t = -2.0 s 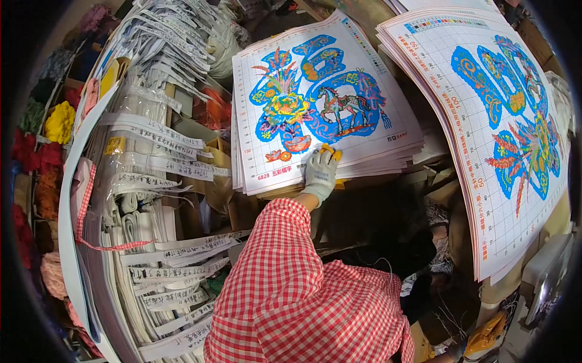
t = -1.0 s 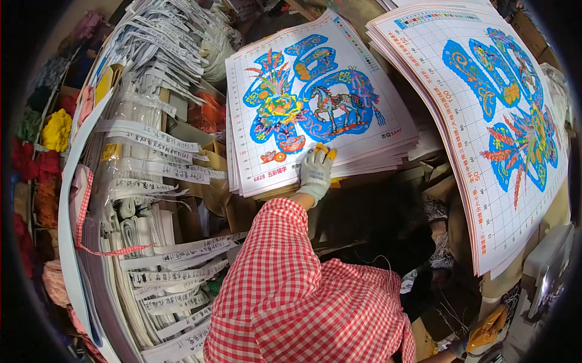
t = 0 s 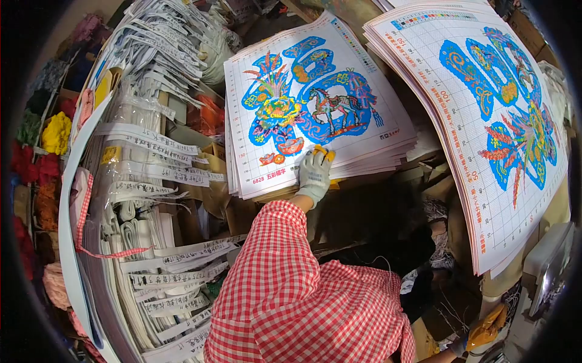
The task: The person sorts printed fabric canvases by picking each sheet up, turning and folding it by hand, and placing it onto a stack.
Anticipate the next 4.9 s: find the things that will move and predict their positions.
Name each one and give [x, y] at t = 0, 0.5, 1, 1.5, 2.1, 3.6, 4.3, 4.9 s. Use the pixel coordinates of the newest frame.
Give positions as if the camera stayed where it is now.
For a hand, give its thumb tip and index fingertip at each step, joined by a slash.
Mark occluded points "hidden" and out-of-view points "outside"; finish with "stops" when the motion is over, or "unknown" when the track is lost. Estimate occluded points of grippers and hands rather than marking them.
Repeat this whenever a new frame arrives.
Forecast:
white canvas printed with blue horse and flower design: [497, 115] [497, 115] [497, 115] [497, 115] [497, 115] [497, 115] [505, 106] [508, 114]
left hand: [325, 171]/[330, 156] [325, 170]/[330, 156] [326, 170]/[330, 156] [325, 171]/[329, 156] [325, 171]/[331, 155] [415, 262]/[423, 253] [524, 236]/[529, 203] [464, 282]/[491, 248]
right hand: [489, 316]/[500, 314] [490, 314]/[504, 308] [488, 315]/[500, 311] [486, 316]/[497, 315] [492, 314]/[502, 305] [488, 339]/[498, 332] [490, 317]/[504, 314] [493, 325]/[513, 322]

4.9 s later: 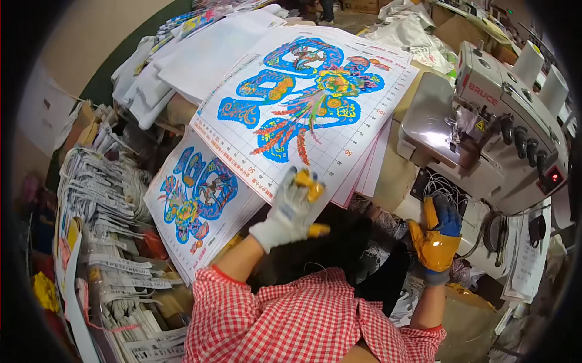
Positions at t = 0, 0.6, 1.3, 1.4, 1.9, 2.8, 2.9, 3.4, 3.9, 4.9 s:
white canvas printed with blue horse and flower design: [298, 96] [323, 123] [335, 162] [338, 159] [328, 172] [312, 160] [313, 157] [310, 142] [338, 109] [348, 130]
left hand: [325, 222]/[319, 183] [326, 249]/[336, 238] [336, 135]/[337, 119] [351, 102]/[349, 85] [424, 160]/[429, 142] [246, 236]/[247, 218] [231, 227]/[232, 213] [209, 213]/[211, 201] [245, 150]/[256, 134] [358, 229]/[361, 224]
right hand: [418, 222]/[433, 198] [410, 222]/[423, 189] [417, 201]/[426, 203] [414, 208]/[429, 209] [369, 266]/[368, 255] [347, 261]/[355, 245] [339, 293]/[348, 265] [369, 253]/[377, 228] [382, 231]/[381, 221] [379, 241]/[395, 210]

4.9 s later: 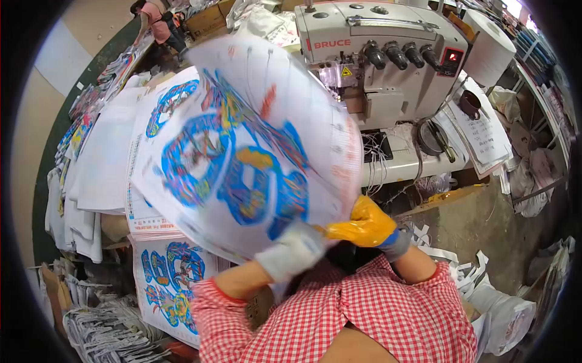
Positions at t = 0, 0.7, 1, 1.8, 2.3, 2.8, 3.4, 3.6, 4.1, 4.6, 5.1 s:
white canvas printed with blue horse and flower design: [250, 150] [248, 189] [247, 180] [235, 175] [228, 155] [228, 109] [233, 142] [237, 170] [245, 181] [245, 186] [233, 177]
left hand: [312, 232]/[311, 226] [315, 131]/[311, 118] [310, 143]/[313, 129] [200, 274]/[192, 260] [190, 262]/[185, 247] [188, 192]/[190, 177] [282, 213]/[281, 210] [337, 232]/[340, 221] [298, 114]/[294, 102] [297, 132]/[296, 118] [168, 261]/[172, 251]
right hand: [334, 233]/[328, 198] [342, 242]/[337, 235] [338, 227]/[339, 224] [333, 243]/[331, 234] [333, 235]/[327, 220] [339, 182]/[324, 176] [331, 227]/[324, 188] [309, 214]/[306, 192] [322, 224]/[317, 211] [337, 227]/[334, 213] [319, 224]/[318, 223]

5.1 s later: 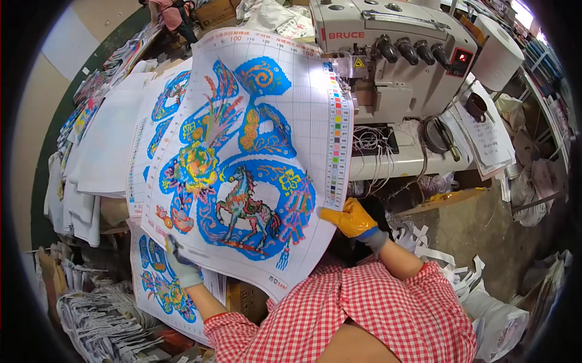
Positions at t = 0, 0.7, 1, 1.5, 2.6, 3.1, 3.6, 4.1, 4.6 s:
white canvas printed with blue horse and flower design: [238, 162] [240, 153] [240, 121] [240, 81] [233, 64] [210, 105] [185, 207] [178, 317] [186, 300]
left hand: [168, 245]/[172, 235] [189, 269]/[178, 262] [175, 217]/[176, 214] [184, 138]/[182, 141] [289, 70]/[289, 58] [202, 175]/[205, 163] [178, 293]/[179, 287] [207, 300]/[205, 298] [239, 277]/[240, 277]
right hand: [323, 213]/[322, 212] [344, 216]/[331, 204] [343, 217]/[332, 211] [345, 186]/[335, 179] [349, 144]/[349, 137] [348, 141]/[349, 136] [347, 148]/[347, 141] [348, 150]/[352, 143] [356, 156]/[354, 141]

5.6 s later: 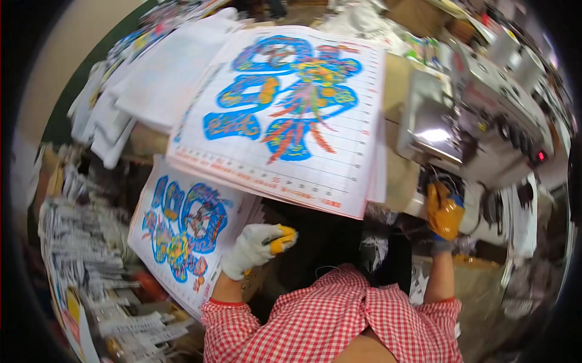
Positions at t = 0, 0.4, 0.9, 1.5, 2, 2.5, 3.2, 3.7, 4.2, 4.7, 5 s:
white canvas printed with blue horse and flower design: [282, 98] [285, 96] [283, 101] [291, 99] [331, 155] [330, 166] [335, 169] [339, 178] [332, 161] [320, 163] [297, 174]
left hand: [286, 239]/[287, 235] [382, 158]/[374, 131] [347, 224]/[342, 181] [306, 191]/[307, 176] [345, 241]/[352, 231] [347, 141]/[337, 121] [445, 148]/[446, 133] [456, 165]/[461, 145] [299, 222]/[292, 210] [207, 240]/[211, 229] [193, 280]/[183, 268]
right hand: [433, 189]/[436, 183] [438, 200]/[444, 189] [442, 245]/[458, 226] [423, 274]/[429, 249] [442, 213]/[462, 178] [436, 213]/[464, 166] [408, 240]/[405, 234] [403, 259]/[400, 248] [404, 242]/[406, 235] [408, 269]/[407, 261] [415, 278]/[417, 265]

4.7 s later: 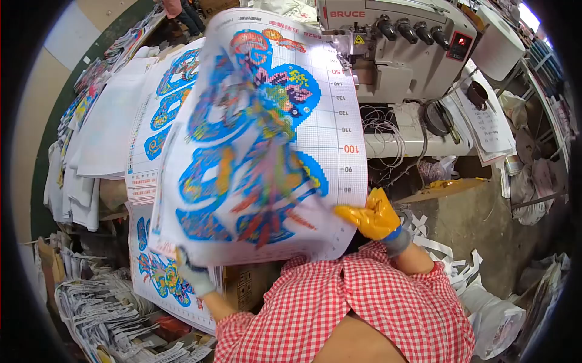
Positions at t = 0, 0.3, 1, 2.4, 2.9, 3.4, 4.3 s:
white canvas printed with blue horse and flower design: [255, 150] [239, 164] [245, 93] [259, 125] [259, 133] [247, 111] [238, 59]
left hand: [180, 253]/[181, 243] [180, 292]/[171, 285] [162, 178]/[161, 178] [328, 88]/[330, 75] [329, 89]/[331, 76] [296, 218]/[287, 192] [204, 117]/[206, 105]
right hand: [343, 214]/[339, 206] [339, 220]/[333, 206] [338, 180]/[331, 169] [316, 173]/[313, 162] [333, 201]/[329, 192] [337, 167]/[334, 165] [345, 138]/[339, 138]

